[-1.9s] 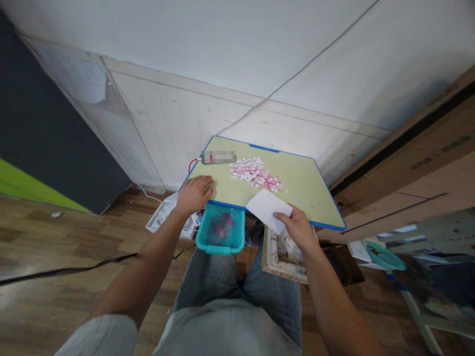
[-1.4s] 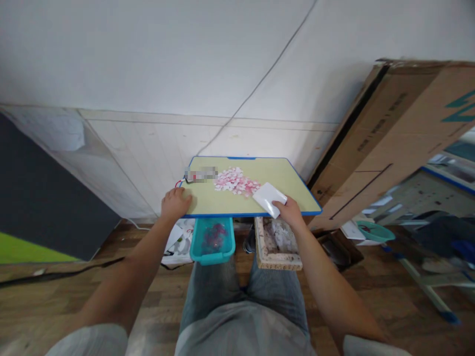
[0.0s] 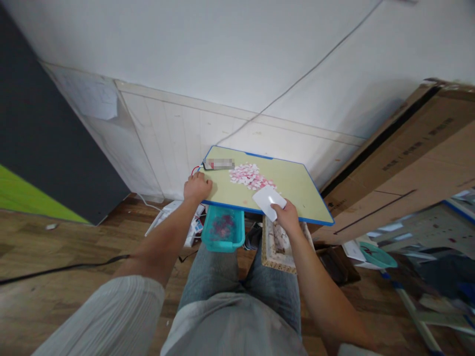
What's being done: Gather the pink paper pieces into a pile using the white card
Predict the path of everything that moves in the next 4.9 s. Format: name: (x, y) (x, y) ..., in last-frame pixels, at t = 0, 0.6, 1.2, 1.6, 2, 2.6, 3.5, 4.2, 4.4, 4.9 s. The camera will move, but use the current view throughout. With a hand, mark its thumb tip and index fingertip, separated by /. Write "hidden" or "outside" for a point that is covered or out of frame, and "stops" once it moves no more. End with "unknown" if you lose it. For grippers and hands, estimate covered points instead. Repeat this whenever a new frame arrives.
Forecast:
white card: (269, 202) (278, 197) (278, 195) (270, 195) (270, 190) (268, 190) (261, 197) (260, 193) (261, 194) (257, 199)
right hand: (272, 205)/(274, 201) (282, 201)/(282, 197) (282, 198)/(283, 196) (275, 198)/(276, 196) (274, 193)/(276, 191) (273, 194)/(274, 191) (267, 201)/(267, 198) (266, 196)/(266, 191) (266, 197)/(266, 193) (264, 202)/(264, 200)

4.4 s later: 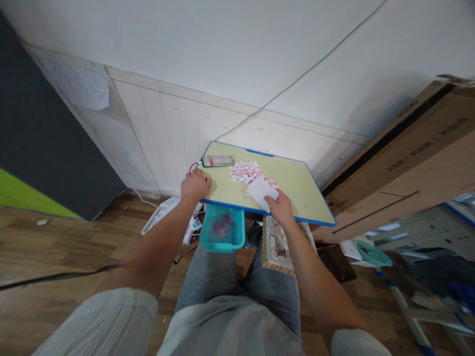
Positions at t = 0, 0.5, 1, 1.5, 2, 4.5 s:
white card: (263, 194) (258, 199) (254, 204) (250, 195) (251, 198) (256, 191)
right hand: (268, 197)/(268, 192) (266, 202)/(266, 200) (261, 206)/(261, 203) (257, 197)/(256, 193) (257, 203)/(254, 199) (262, 194)/(261, 189)

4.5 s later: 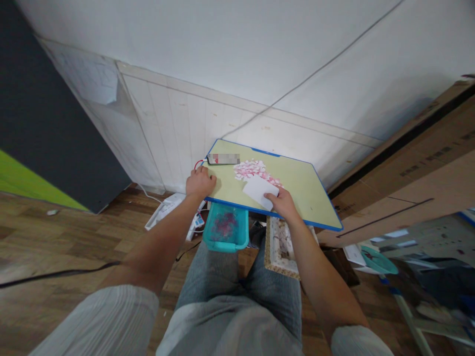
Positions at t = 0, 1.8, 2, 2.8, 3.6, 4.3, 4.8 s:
white card: (260, 192) (263, 186) (267, 184) (274, 193) (264, 199) (261, 200) (253, 190)
right hand: (267, 195)/(266, 190) (270, 186)/(270, 185) (273, 188)/(273, 185) (279, 197)/(280, 196) (271, 203)/(271, 202) (268, 203)/(268, 200) (259, 193)/(261, 190)

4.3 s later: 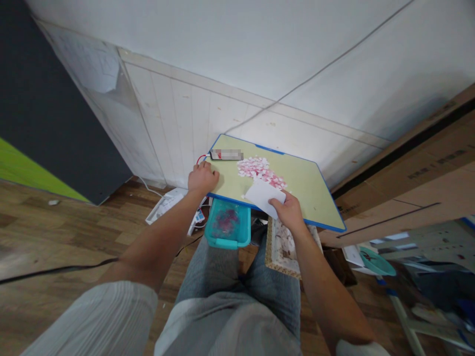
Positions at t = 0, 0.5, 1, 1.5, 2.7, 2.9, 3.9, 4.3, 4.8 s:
white card: (265, 198) (257, 187) (257, 180) (256, 185) (250, 187) (247, 182) (307, 202) (284, 189) (290, 192)
right hand: (272, 201)/(272, 198) (264, 190)/(264, 188) (264, 184)/(264, 180) (264, 189)/(264, 187) (253, 191)/(256, 187) (249, 190)/(253, 182) (312, 206)/(311, 201) (292, 195)/(290, 187) (299, 199)/(295, 191)

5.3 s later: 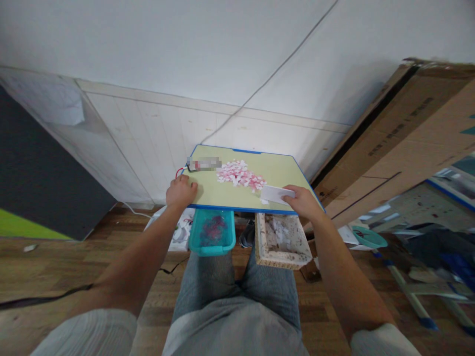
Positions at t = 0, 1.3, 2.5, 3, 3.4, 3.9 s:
white card: (277, 195) (279, 196) (293, 203) (291, 199) (287, 202) (283, 201)
right hand: (285, 198)/(281, 193) (288, 197)/(284, 196) (303, 202)/(300, 202) (300, 200)/(297, 199) (297, 200)/(294, 200) (293, 201)/(291, 200)

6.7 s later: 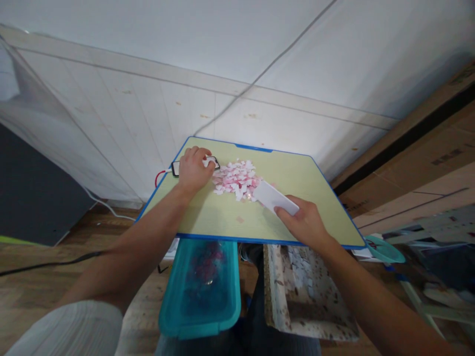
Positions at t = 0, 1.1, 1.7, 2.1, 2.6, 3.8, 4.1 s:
white card: (275, 200) (264, 208) (261, 208) (253, 208) (251, 201) (255, 211) (249, 221)
left hand: (210, 162)/(211, 156) (209, 163)/(211, 157) (209, 163)/(211, 157) (209, 163)/(211, 158) (209, 163)/(210, 159) (188, 205)/(190, 197) (188, 204)/(190, 197)
right hand: (280, 208)/(277, 207) (271, 216)/(269, 217) (268, 218)/(265, 216) (260, 215)/(255, 210) (258, 208)/(254, 202) (262, 224)/(259, 216) (256, 236)/(254, 230)

